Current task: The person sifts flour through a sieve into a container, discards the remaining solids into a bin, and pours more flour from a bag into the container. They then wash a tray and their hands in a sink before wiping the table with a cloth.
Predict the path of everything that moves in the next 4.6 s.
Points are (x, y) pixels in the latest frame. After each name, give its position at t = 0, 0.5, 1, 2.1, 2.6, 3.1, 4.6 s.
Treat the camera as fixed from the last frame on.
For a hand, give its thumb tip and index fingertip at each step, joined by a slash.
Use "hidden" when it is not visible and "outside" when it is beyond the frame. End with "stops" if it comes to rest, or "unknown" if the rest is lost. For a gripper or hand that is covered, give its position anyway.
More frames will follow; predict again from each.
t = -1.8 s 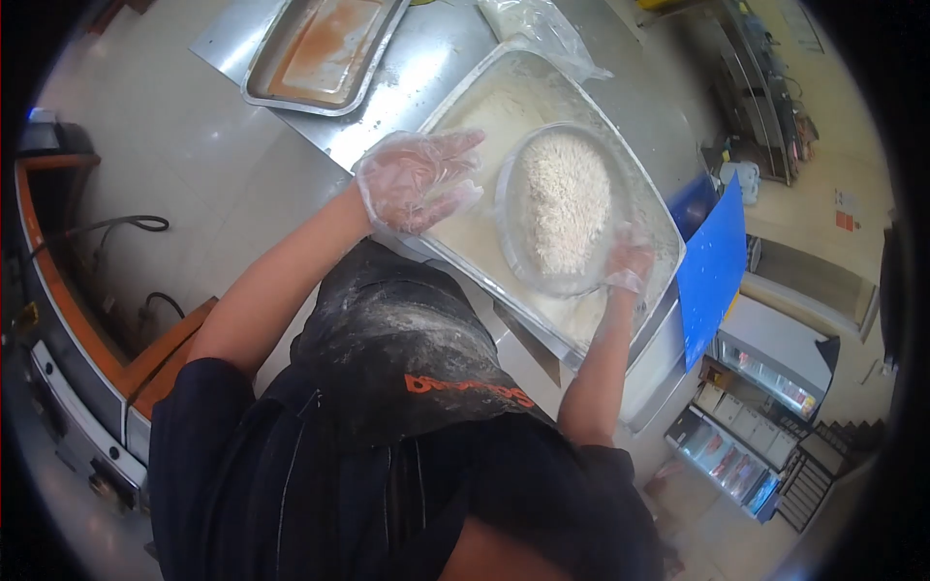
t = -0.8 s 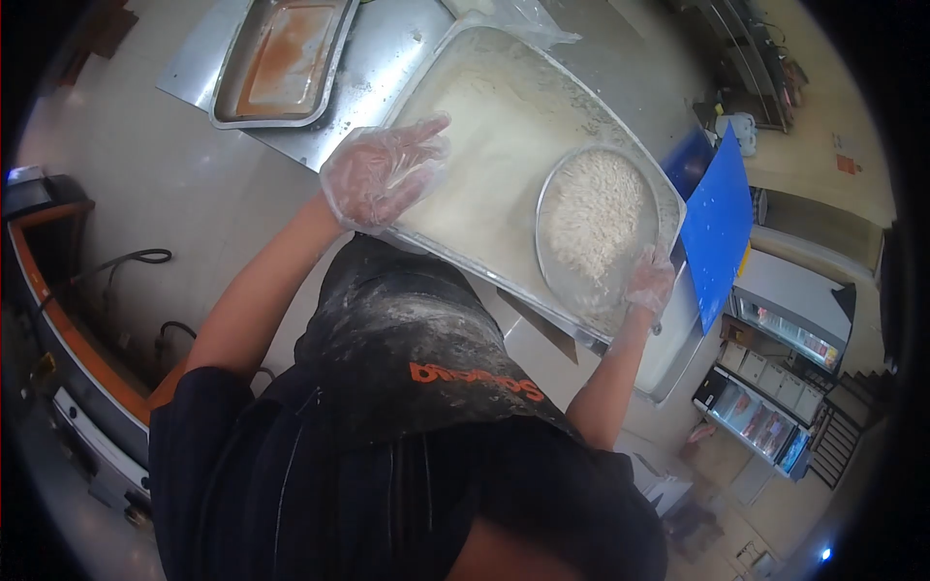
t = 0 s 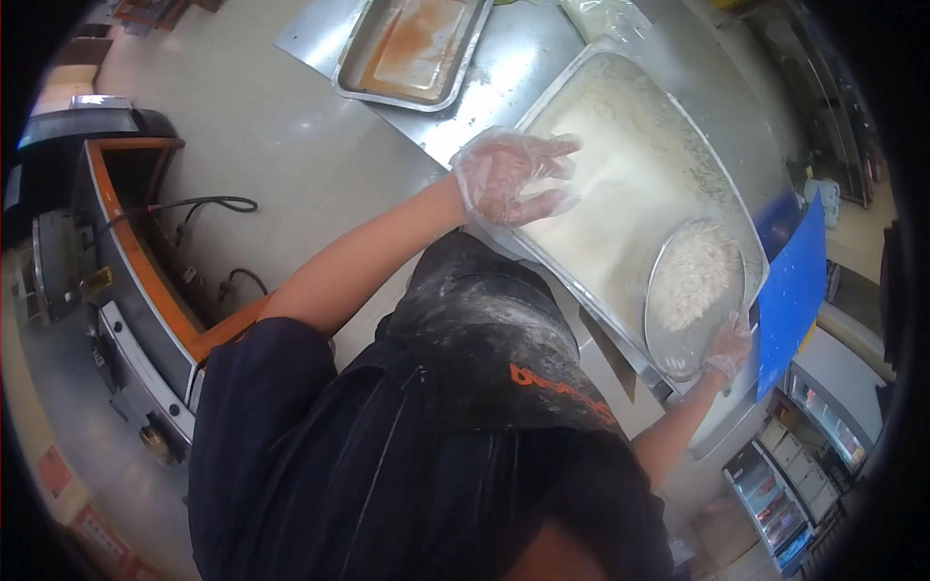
round metal mesh sieve: (696, 298) (699, 302) (705, 290) (648, 241) (668, 242) (660, 234) (669, 258)
left hand: (562, 201)/(575, 150) (562, 191)/(587, 152) (564, 196)/(577, 174) (660, 267)/(676, 245) (681, 278)/(710, 245) (656, 259)/(692, 232) (605, 214)/(620, 159)
right hand: (739, 318)/(742, 315) (743, 323)/(748, 318) (749, 310)/(757, 303) (704, 287)/(717, 276) (707, 292)/(714, 290) (708, 281)/(713, 276) (718, 290)/(718, 292)

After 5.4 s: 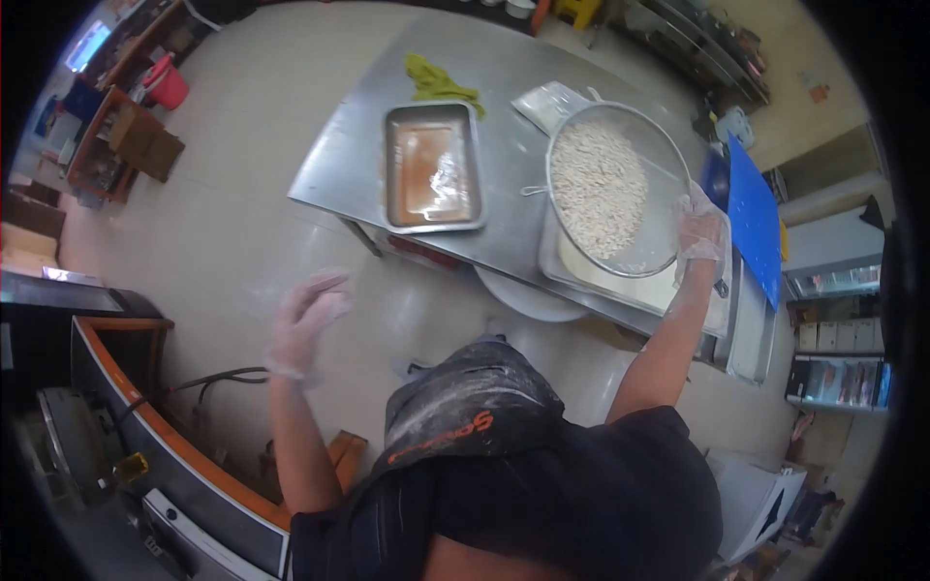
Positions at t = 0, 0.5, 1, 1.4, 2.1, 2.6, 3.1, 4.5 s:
round metal mesh sieve: (618, 189) (230, 221) (254, 104) (346, 98) (361, 116) (338, 70) (181, 24) (715, 340)
left hand: (332, 302)/(337, 274) (204, 269)/(207, 264) (213, 110)/(221, 115) (211, 78)/(225, 85) (201, 83)/(214, 91) (215, 58)/(231, 62) (176, 40)/(192, 36) (541, 100)/(532, 109)
right hand: (682, 208)/(687, 189) (277, 204)/(282, 194) (256, 130)/(257, 135) (315, 122)/(317, 125) (340, 130)/(341, 139) (303, 95)/(314, 97) (147, 85)/(152, 87) (699, 370)/(690, 379)

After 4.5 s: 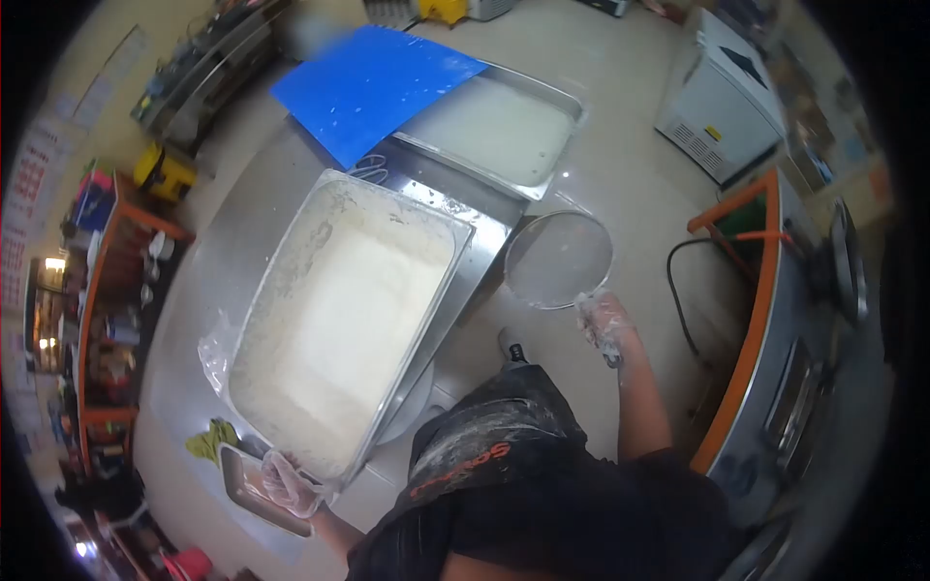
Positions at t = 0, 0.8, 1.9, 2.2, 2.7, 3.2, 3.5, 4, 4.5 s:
clear plastic flour bag: (218, 353) (218, 353) (218, 353) (218, 353) (211, 344) (156, 244) (256, 218) (299, 247) (285, 267)
left hand: (279, 460)/(285, 459) (325, 366)/(337, 351) (316, 369)/(289, 349) (298, 361)/(280, 346) (185, 330)/(184, 329) (114, 238)/(112, 230) (187, 195)/(184, 186) (278, 327)/(264, 314) (260, 512)/(243, 508)
right hand: (580, 300)/(583, 316) (403, 329)/(397, 321) (300, 362)/(301, 346) (327, 407)/(311, 384) (401, 301)/(391, 284) (287, 213)/(284, 197) (350, 207)/(343, 183) (337, 181)/(330, 172) (289, 201)/(288, 192)

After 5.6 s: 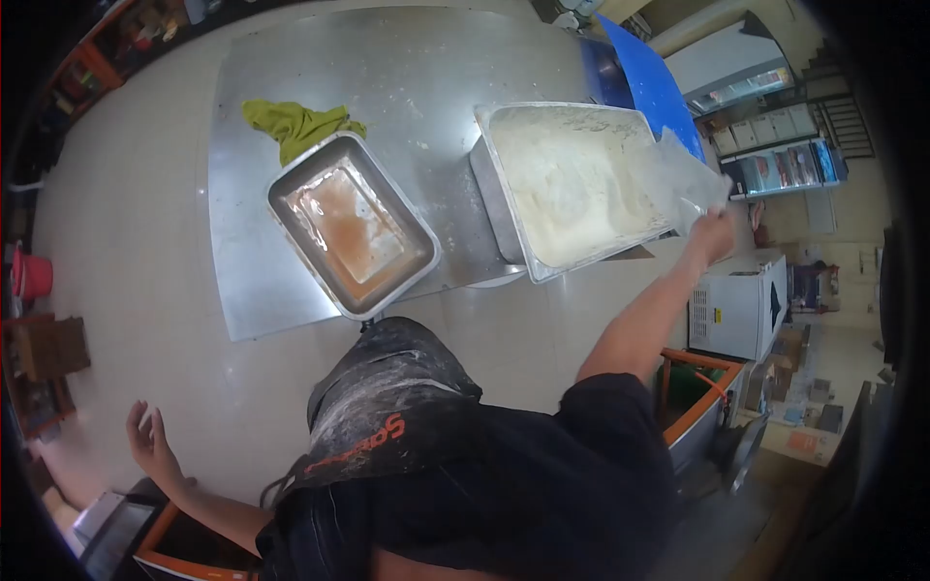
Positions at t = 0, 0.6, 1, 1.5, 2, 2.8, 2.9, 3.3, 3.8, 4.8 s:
clear plastic flour bag: (680, 182) (331, 17) (163, 185) (222, 183) hidden hidden hidden hidden hidden hidden
left hand: (151, 412)/(139, 402) (113, 243)/(112, 222) (141, 203)/(143, 195) (213, 193)/(217, 189) (137, 225)/(139, 212) (537, 204)/(485, 201) (614, 251)/(578, 246) (731, 251)/(723, 247) (711, 234)/(697, 222) (657, 116)/(641, 110)
right hand: (711, 211)/(715, 214) (365, 116)/(381, 106) (180, 203)/(183, 200) (209, 314)/(213, 296) (629, 413)/(622, 407) (721, 240)/(722, 239) (722, 236)/(723, 233) (708, 231)/(708, 228) (762, 237)/(762, 236) (671, 320)/(667, 325)

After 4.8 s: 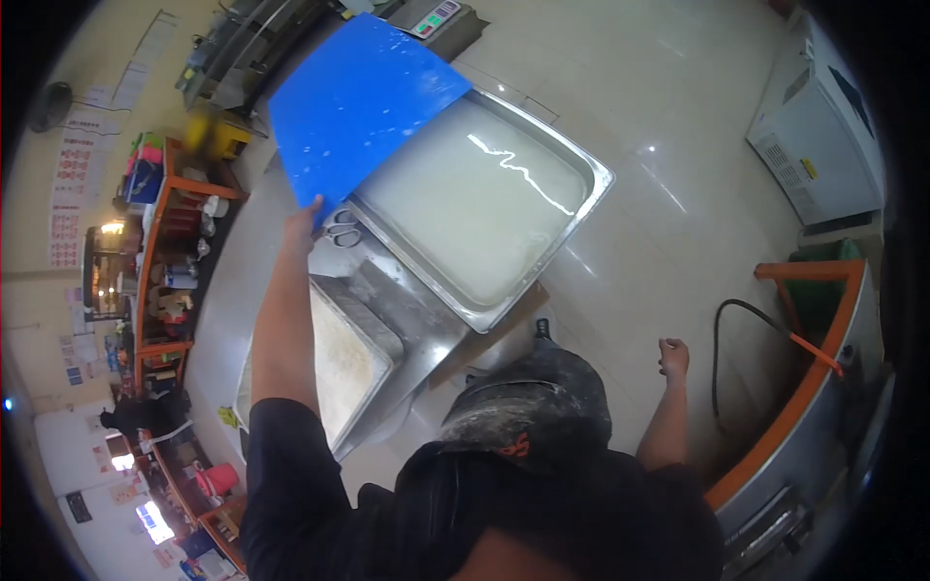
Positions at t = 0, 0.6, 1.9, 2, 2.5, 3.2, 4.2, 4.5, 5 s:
large steel flour container: (341, 363) (341, 363) (341, 363) (341, 363) (357, 408) (440, 488) hidden hidden hidden
small steel tray with orange residue: (268, 465) (268, 465) (268, 465) (268, 465) (263, 480) (264, 543) (266, 536) (274, 542) (261, 538)
green cloth: (228, 417) (228, 417) (228, 417) (228, 417) (228, 417) (228, 417) (228, 417) (237, 416) (245, 477)
blue plastic sheet: (360, 110) (436, 149) (461, 140) stops
left hand: (316, 197)/(312, 207) (420, 291)/(422, 292) (293, 508)/(304, 499) (281, 492)/(295, 483) (291, 503)/(293, 496) (289, 559)/(286, 551) (287, 546)/(288, 544) (292, 551)/(293, 549) (274, 545)/(276, 545)
right hand: (660, 341)/(665, 344) (634, 351)/(637, 356) (358, 430)/(364, 421) (324, 446)/(336, 440) (409, 484)/(400, 476) (474, 537)/(470, 529) (396, 410)/(407, 407) (246, 406)/(244, 391) (243, 472)/(243, 469)

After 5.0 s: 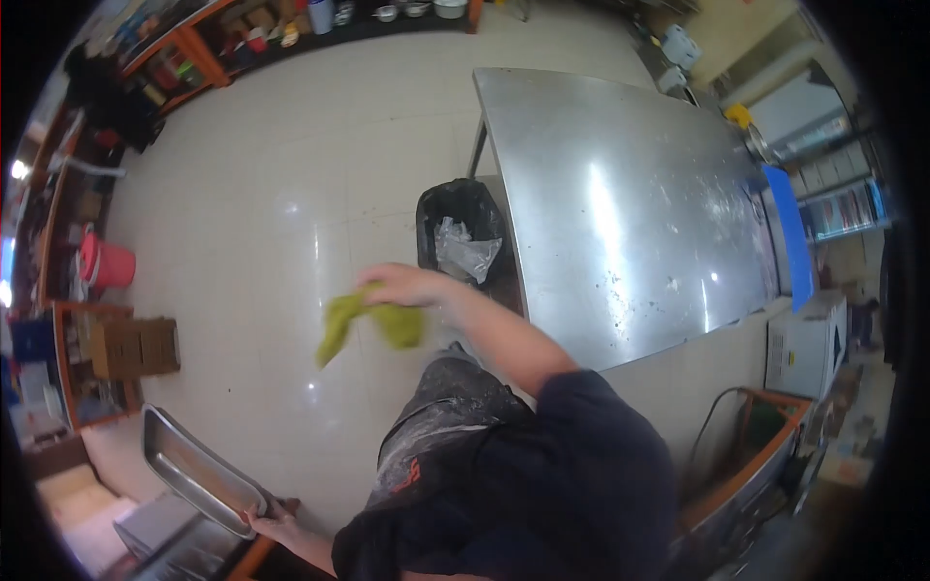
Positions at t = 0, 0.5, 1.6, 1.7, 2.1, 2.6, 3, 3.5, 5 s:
small steel tray with orange residue: (206, 472) (148, 261) outside outside outside outside outside outside outside
green cloth: (372, 320) (690, 227) (606, 89) (589, 39) outside (645, 1) outside outside outside
left hand: (251, 505)/(241, 501) (175, 294)/(174, 291) outside outside outside outside outside outside outside
right hand: (371, 304)/(360, 298) (706, 216)/(705, 217) (625, 108)/(626, 114) (611, 57)/(611, 61) (616, 14)/(613, 13) (655, 11)/(655, 14) outside outside outside

